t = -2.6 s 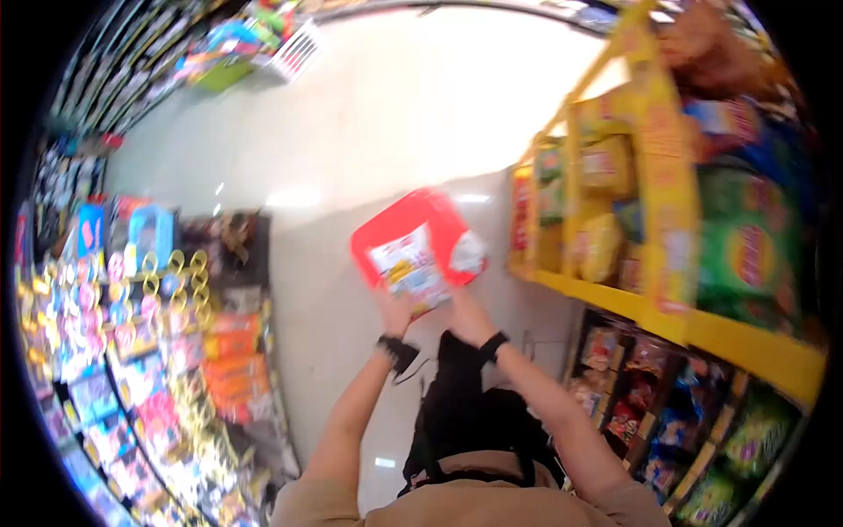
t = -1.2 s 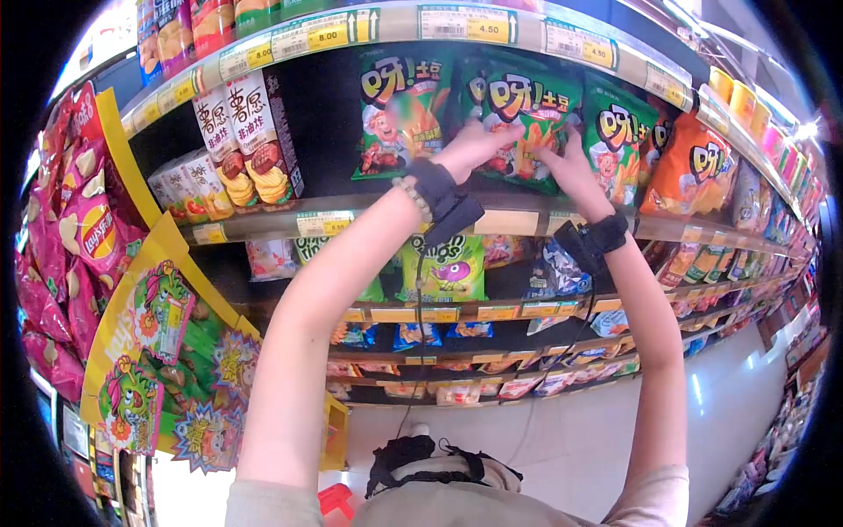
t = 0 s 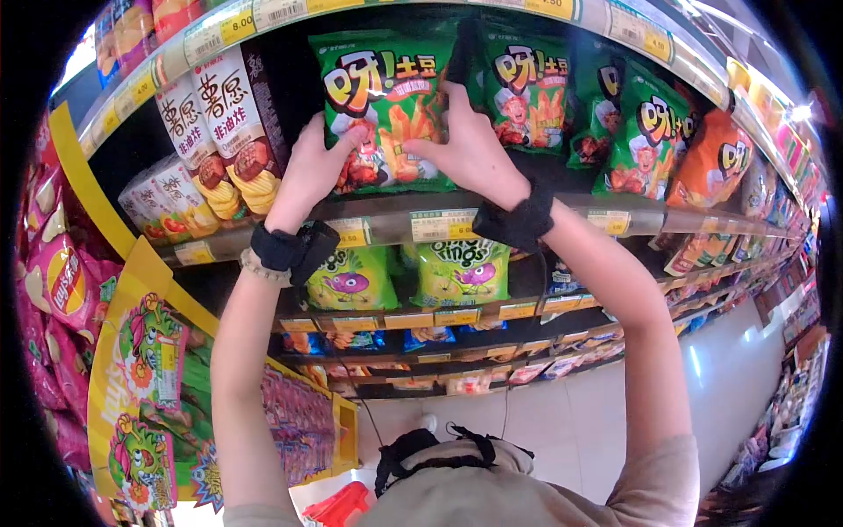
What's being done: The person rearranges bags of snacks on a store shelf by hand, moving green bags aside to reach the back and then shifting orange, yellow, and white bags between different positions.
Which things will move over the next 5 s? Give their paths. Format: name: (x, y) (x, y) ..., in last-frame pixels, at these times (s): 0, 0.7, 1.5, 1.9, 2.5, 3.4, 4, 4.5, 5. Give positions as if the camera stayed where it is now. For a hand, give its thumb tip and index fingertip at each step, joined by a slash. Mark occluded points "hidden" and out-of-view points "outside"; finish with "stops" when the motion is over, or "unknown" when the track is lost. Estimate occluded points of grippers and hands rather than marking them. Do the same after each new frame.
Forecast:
green potato stick bag: (647, 142) (651, 137) (528, 104) (523, 103) (524, 102) hidden hidden hidden hidden
green potato stick bag: (597, 105) (597, 105) (597, 105) (605, 111) (630, 126) (550, 111) (523, 107) (533, 110) (529, 110)
left hand: (361, 127)/(346, 112) (641, 186)/(625, 140) (541, 109)/(524, 92) (514, 103)/(489, 90) (528, 106)/(474, 83) (548, 100)/(494, 73) (539, 115)/(469, 94) (571, 123)/(531, 87) (557, 118)/(527, 87)
right hand: (407, 143)/(443, 85) (660, 132)/(679, 126) (560, 118)/(579, 90) (619, 100)/(651, 91) (654, 127)/(645, 117) (581, 125)/(580, 97) (588, 97)/(562, 97) (549, 99)/(530, 104) (544, 95)/(536, 93)

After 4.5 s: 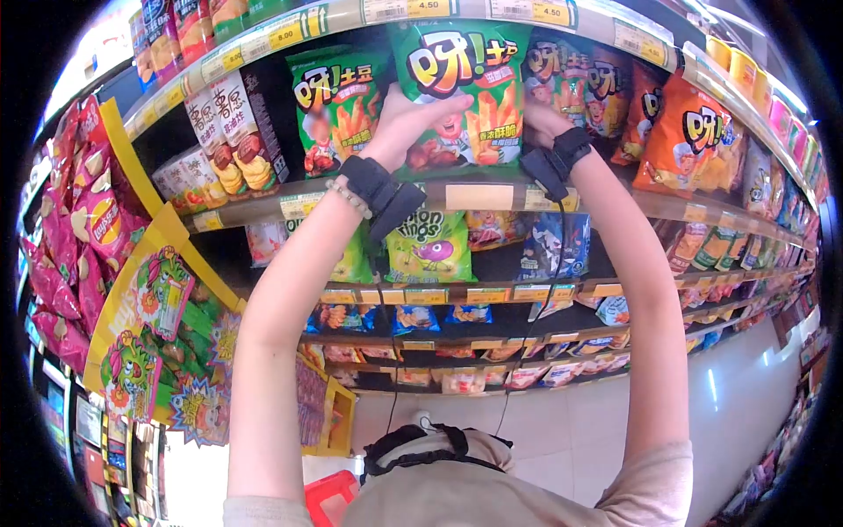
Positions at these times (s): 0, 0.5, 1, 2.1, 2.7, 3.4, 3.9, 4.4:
green potato stick bag: (337, 109) (337, 109) (337, 109) (337, 109) (337, 109) (361, 103) stops
green potato stick bag: (458, 97) (458, 99) (453, 98) (496, 102) (489, 94) (484, 99) stops
green potato stick bag: (555, 79) (558, 85) (551, 92) (570, 90) hidden hidden (579, 105) (589, 105)
left hand: (468, 98)/(446, 77) (460, 97)/(445, 78) (461, 97)/(437, 79) (429, 67)/(471, 80) (485, 131)/(426, 70) (377, 141)/(319, 83) (375, 139)/(320, 80) (376, 134)/(311, 83)
right hand: (494, 90)/(484, 97) (492, 87)/(492, 88) (577, 85)/(569, 86) (535, 90)/(532, 91) (548, 64)/(522, 74) (556, 84)/(564, 78) (569, 82)/(572, 79) (610, 90)/(609, 78)

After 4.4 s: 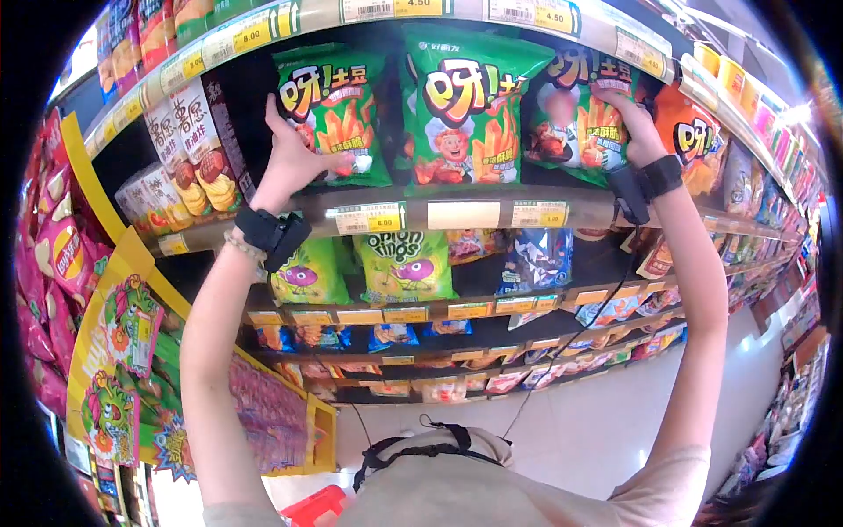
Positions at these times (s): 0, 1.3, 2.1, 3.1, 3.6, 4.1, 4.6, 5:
green potato stick bag: (331, 116) (241, 171) (251, 241) (285, 125) (286, 121) (287, 123) (323, 133) (366, 130)
green potato stick bag: (580, 115) (398, 145) (324, 139) (300, 116) stops
left hand: (351, 148)/(279, 91) (206, 171)/(234, 161) (230, 256)/(249, 229) (268, 137)/(260, 118) (284, 137)/(249, 106) (280, 142)/(259, 120) (300, 146)/(302, 131) (349, 151)/(328, 118)
right hand: (603, 100)/(602, 87) (403, 133)/(424, 101) (302, 119)/(310, 114) (315, 110)/(371, 58) (309, 161)/(337, 79) (320, 174)/(351, 95) (374, 177)/(397, 125) (444, 107)/(518, 65)

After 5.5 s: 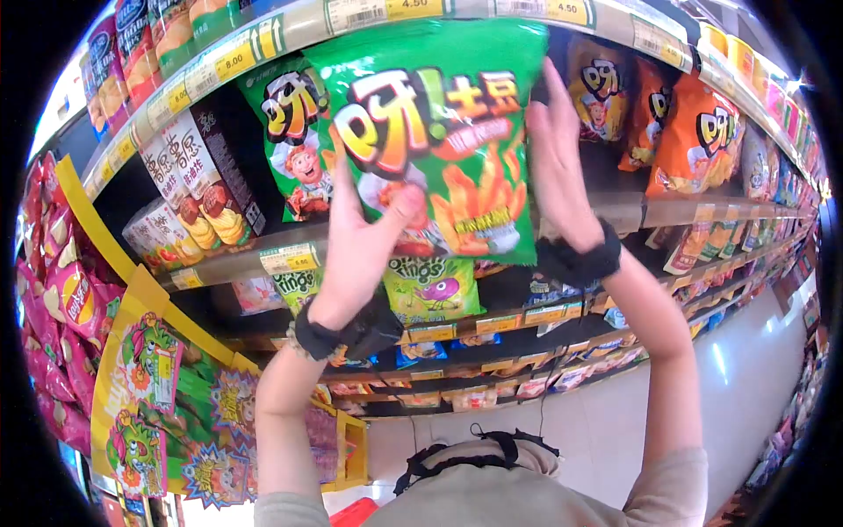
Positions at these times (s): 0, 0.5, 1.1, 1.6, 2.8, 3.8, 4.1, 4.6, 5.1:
green potato stick bag: (435, 145) (615, 127) (565, 140) (539, 142) (519, 177) (319, 146) (320, 135) stops
green potato stick bag: (296, 138) (296, 138) (298, 142) (323, 133) (284, 147) (256, 157) stops
left hand: (418, 185)/(377, 142) (535, 183)/(497, 114) (337, 152)/(237, 130) (365, 151)/(262, 125) (312, 172)/(246, 115) (258, 176)/(253, 149) (316, 194)/(262, 135) (319, 202)/(283, 142) (444, 445)/(403, 349)
right hand: (527, 119)/(546, 67) (612, 196)/(640, 138) (580, 222)/(604, 139) (547, 232)/(576, 149) (524, 271)/(558, 184) (326, 176)/(363, 116) (328, 153)/(366, 104) (318, 190)/(363, 117) (401, 436)/(402, 320)

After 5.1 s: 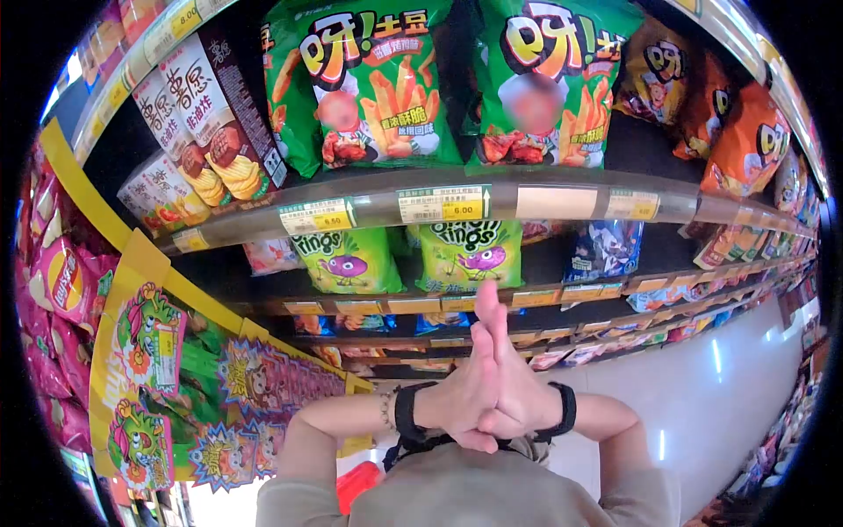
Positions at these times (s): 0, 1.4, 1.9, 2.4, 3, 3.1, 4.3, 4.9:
orange potato stick bag: (747, 142) (747, 142) (747, 142) (747, 142) (744, 145) (730, 137) (718, 130) (715, 126)
left hand: (505, 447)/(485, 347) (712, 393)/(742, 333) (719, 376)/(748, 331) (718, 330)/(735, 286) (765, 192)/(754, 123) (760, 184)/(746, 115) (755, 166)/(741, 127) (742, 162)/(731, 139)
right hand: (461, 440)/(470, 304) (696, 400)/(707, 327) (739, 359)/(745, 299) (763, 281)/(752, 236) (759, 199)/(774, 176) (755, 195)/(772, 169) (763, 155)/(745, 133) (755, 152)/(741, 131)

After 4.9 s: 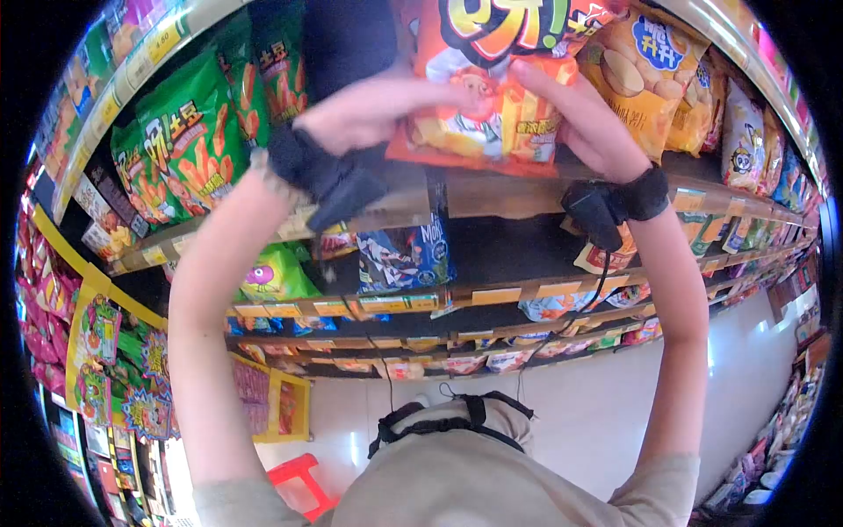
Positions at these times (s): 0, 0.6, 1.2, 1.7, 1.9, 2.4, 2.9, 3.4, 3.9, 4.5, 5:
orange potato stick bag: (490, 69) (461, 64) (485, 62) (489, 81) (467, 73) (441, 74) (371, 71) (387, 60) (385, 56) (350, 48) (363, 10)
orange potato stick bag: (458, 54) (458, 54) (458, 54) (458, 54) (458, 54) (458, 54) (458, 54) (458, 54) (524, 63) (458, 47) (459, 49)
left hand: (482, 102)/(492, 74) (442, 57)/(450, 53) (461, 34)/(446, 31) outside outside (385, 12)/(400, 25) (318, 7)/(316, 5) (394, 126)/(328, 27) (375, 114)/(353, 10) (360, 57)/(340, 15) (429, 121)/(388, 35)
right hand: (525, 70)/(505, 51) (463, 72)/(449, 50) (514, 42)/(493, 30) (502, 39)/(517, 20) (476, 29)/(509, 24) (440, 31)/(440, 20) (356, 41)/(417, 14) (433, 47)/(447, 5) (498, 30)/(503, 8) outside (441, 9)/outside

